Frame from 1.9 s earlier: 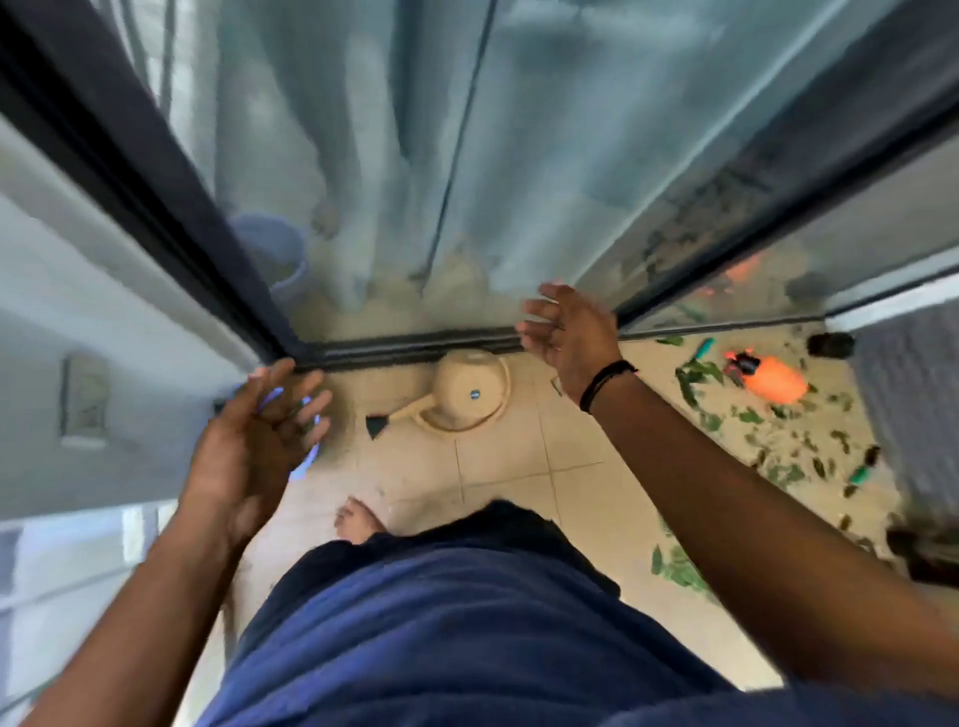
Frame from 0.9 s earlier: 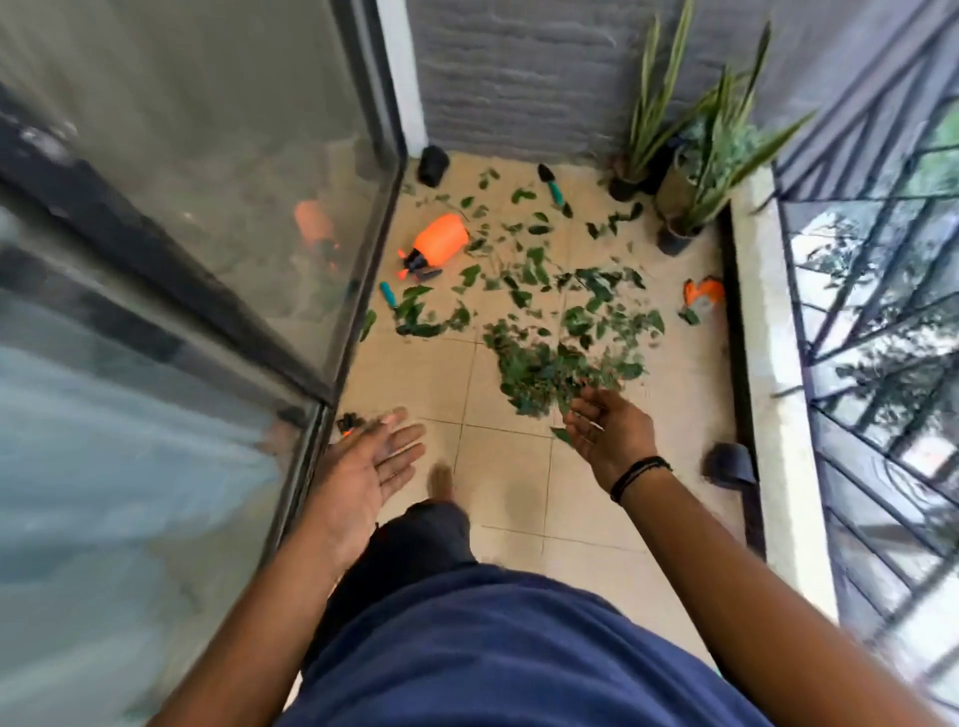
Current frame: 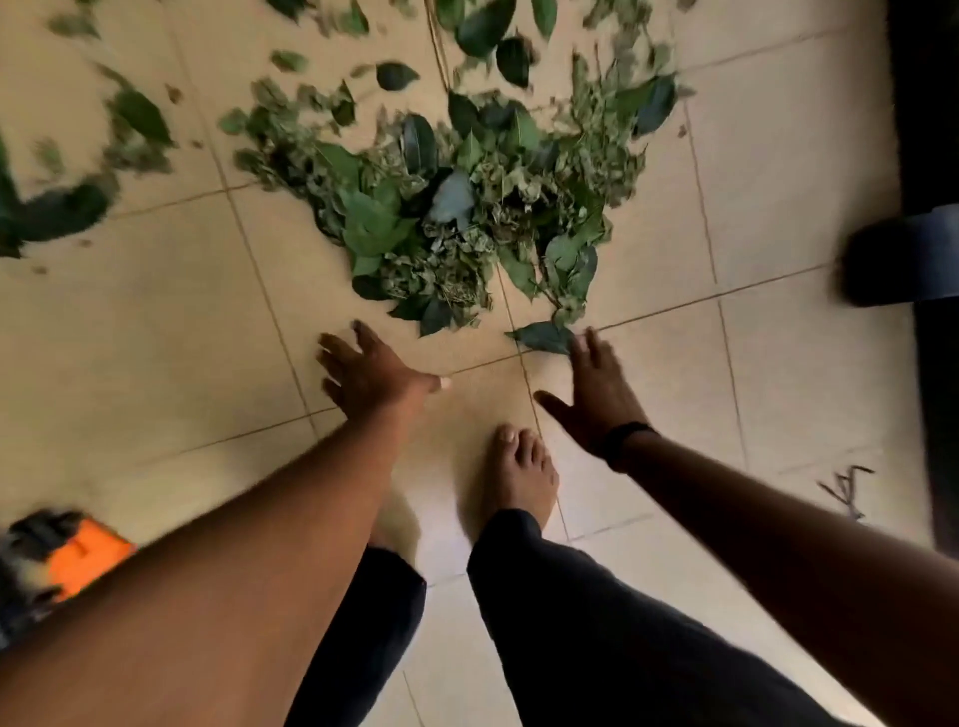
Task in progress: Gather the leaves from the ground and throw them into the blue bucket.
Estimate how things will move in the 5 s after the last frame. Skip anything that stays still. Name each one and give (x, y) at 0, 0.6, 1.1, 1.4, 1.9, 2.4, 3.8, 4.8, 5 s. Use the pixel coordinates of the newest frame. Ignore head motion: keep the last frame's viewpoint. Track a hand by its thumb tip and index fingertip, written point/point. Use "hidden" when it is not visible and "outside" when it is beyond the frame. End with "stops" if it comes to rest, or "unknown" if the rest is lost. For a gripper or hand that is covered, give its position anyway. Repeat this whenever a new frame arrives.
pile of green and dried leaves: (457, 202) (443, 167) (439, 142) (440, 151) (455, 127) (469, 121) stops
left hand: (451, 384)/(351, 327) (465, 331)/(339, 276) (455, 248)/(388, 219) (415, 304)/(303, 206) (379, 341)/(303, 215) (385, 345)/(315, 212) (381, 346)/(302, 210) stops
right hand: (535, 396)/(573, 340) (510, 180)/(573, 116) (482, 220)/(498, 144) (469, 268)/(481, 200) (453, 234)/(452, 221) (420, 206)/(401, 179) (508, 245)/(500, 243) (614, 118)/(653, 85) (618, 90)/(649, 77)

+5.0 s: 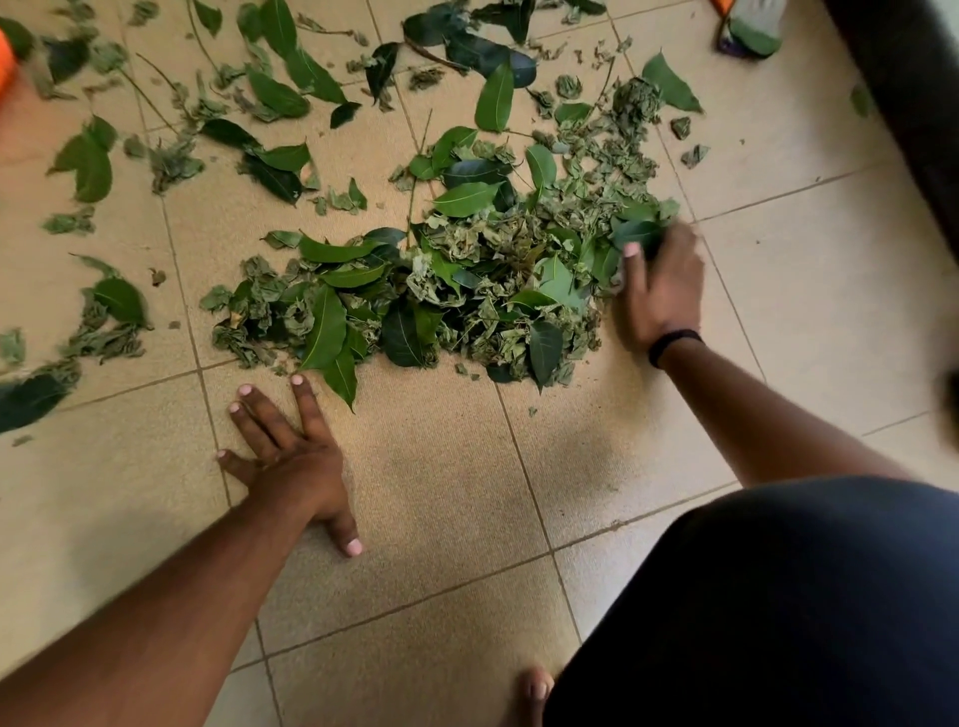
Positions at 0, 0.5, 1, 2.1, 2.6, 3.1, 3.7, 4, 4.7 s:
pile of green and dried leaves: (479, 277) (477, 272) (475, 268) (456, 281) (476, 267) stops
handful of leaves with broad green leaf: hidden hidden hidden (485, 255) (458, 89) outside outside (238, 38) (101, 54)
left hand: (372, 559)/(281, 388) (370, 558)/(279, 390) (369, 553)/(279, 388) (363, 552)/(275, 391) (341, 524)/(295, 380) (311, 114)/(330, 130) outside/(278, 10) outside/(276, 3) outside/(57, 30)
right hand: (637, 239)/(667, 224) (629, 143)/(663, 128) (645, 79)/(691, 73) (501, 290)/(471, 253) (488, 103)/(457, 58) outside outside (228, 19)/(278, 22) (369, 240)/(375, 229)

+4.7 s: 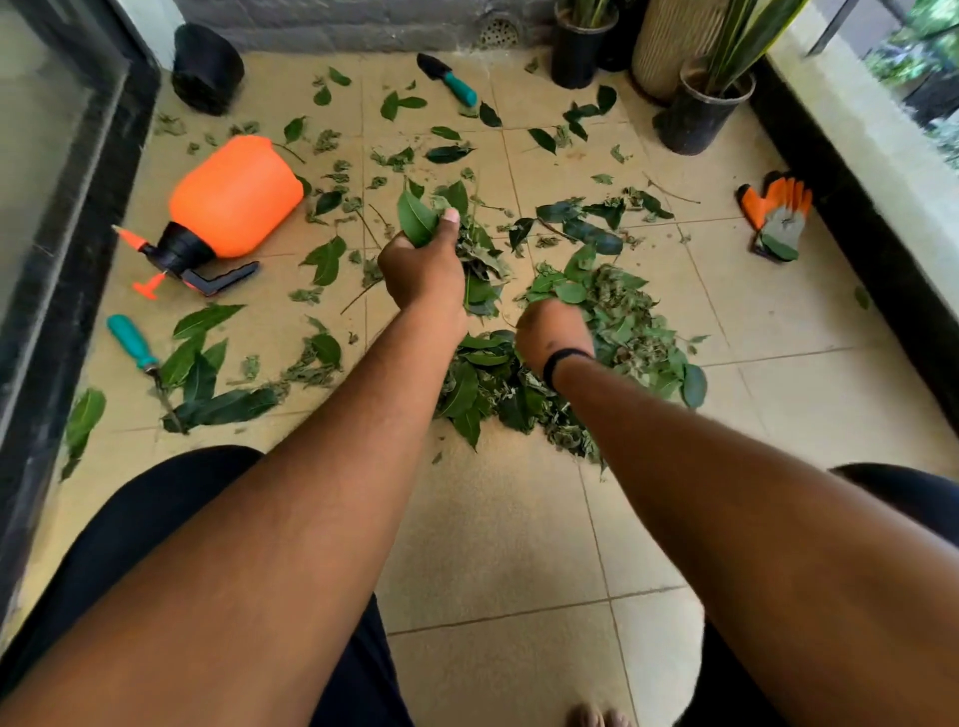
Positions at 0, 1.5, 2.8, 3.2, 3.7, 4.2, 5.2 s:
handful of leaves with broad green leaf: (453, 243) (490, 267) hidden hidden hidden hidden hidden
left hand: (452, 213)/(441, 233) (501, 254)/(499, 259) unknown
right hand: (517, 340)/(518, 333) (500, 250)/(497, 260) unknown

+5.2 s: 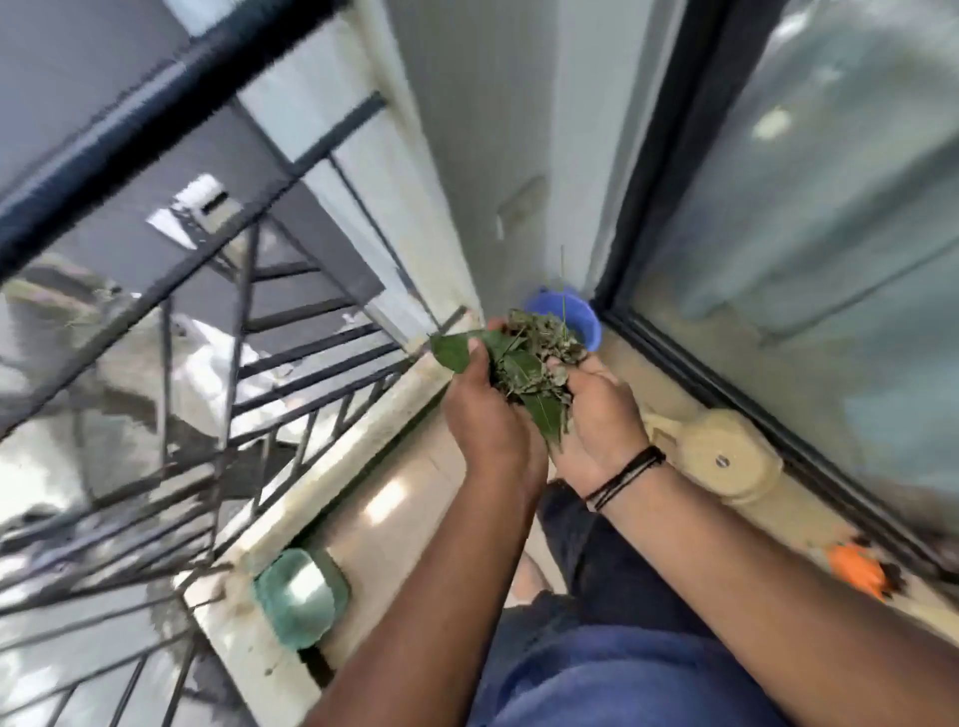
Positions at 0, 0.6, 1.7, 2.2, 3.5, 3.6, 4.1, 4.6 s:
handful of leaves with broad green leaf: (521, 364) (572, 332) (568, 333) (568, 333) hidden hidden hidden hidden
left hand: (492, 345)/(507, 329) (568, 325)/(568, 324) (570, 291)/(574, 293) (764, 350)/(766, 365) outside outside outside outside
right hand: (543, 366)/(531, 340) (576, 346)/(576, 331) (653, 320)/(632, 322) outside outside outside outside outside

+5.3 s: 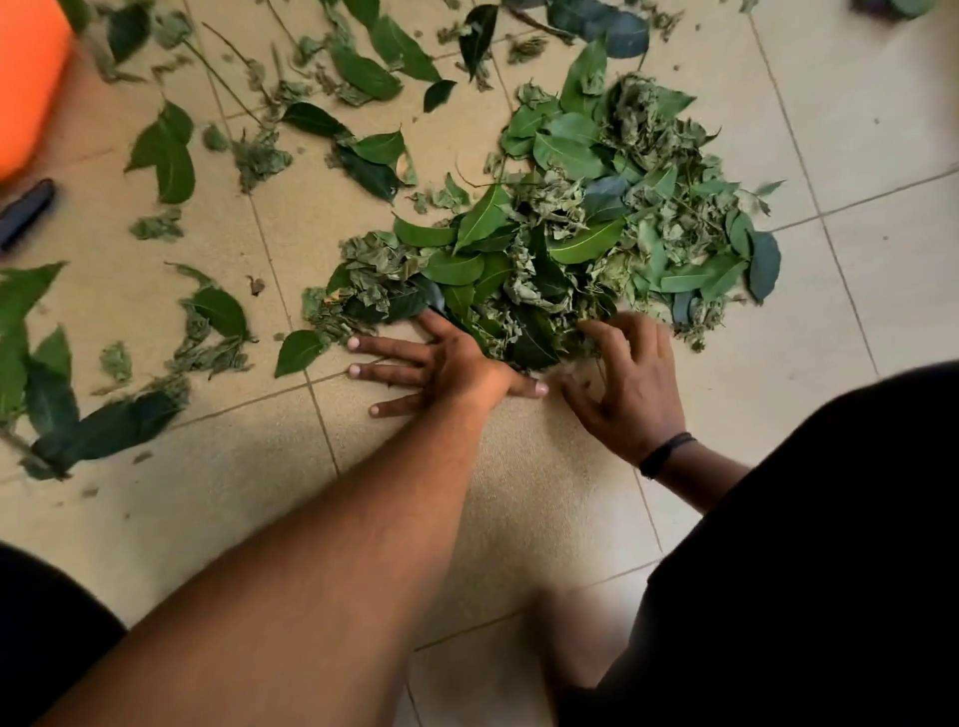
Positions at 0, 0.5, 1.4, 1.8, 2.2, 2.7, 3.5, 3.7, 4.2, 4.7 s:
pile of green and dried leaves: (569, 240) (561, 231) (448, 338) stops
handful of dark and dried leaves: hidden (573, 269) (360, 50) (255, 136) (248, 120) (246, 145) (245, 151) (245, 153) (231, 114) (233, 62)
left hand: (557, 384)/(414, 316) (546, 390)/(415, 316) (208, 53)/(271, 105) outside/(315, 65) outside/(311, 4) (256, 88)/(264, 100) (230, 103)/(228, 105) (229, 107)/(230, 108) (202, 52)/(205, 63) (204, 54)/(253, 36)
right hand: (567, 368)/(591, 319) (582, 247)/(570, 241) outside (260, 103)/(225, 54) (259, 62)/(230, 13) (242, 50)/outside (386, 363)/(337, 280) (370, 305)/(357, 276) (356, 33)/(354, 15) outside

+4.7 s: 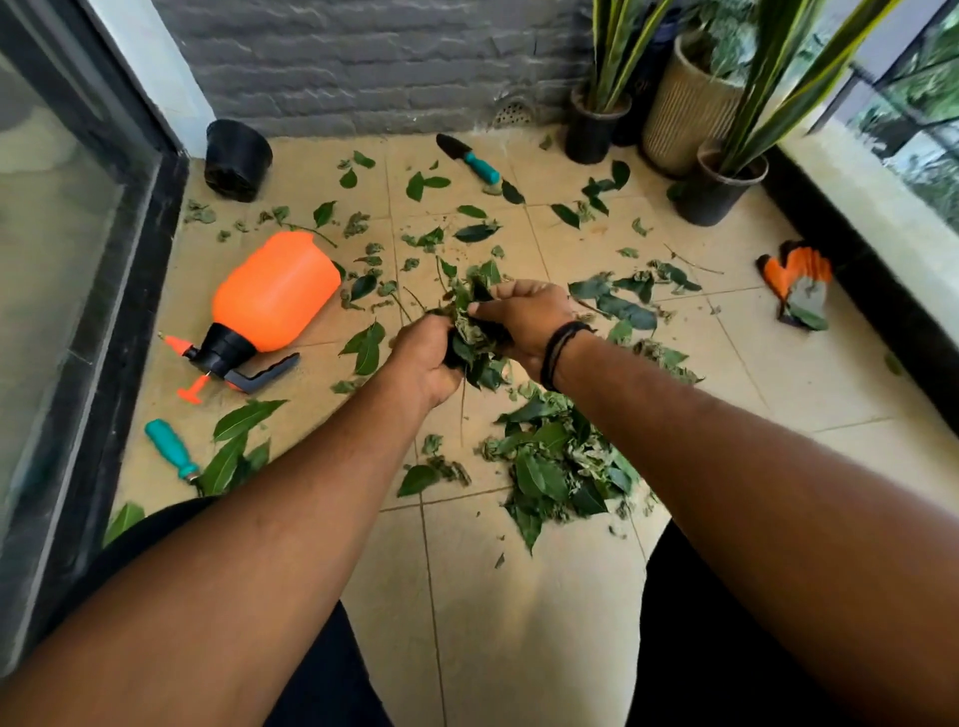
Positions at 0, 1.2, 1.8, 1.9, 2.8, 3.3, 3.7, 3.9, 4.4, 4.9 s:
handful of dark and dried leaves: (477, 333) outside hidden hidden hidden hidden hidden hidden hidden hidden
left hand: (460, 326)/(475, 319) outside/(533, 723) unknown
right hand: (466, 311)/(490, 296) outside/(526, 657) unknown

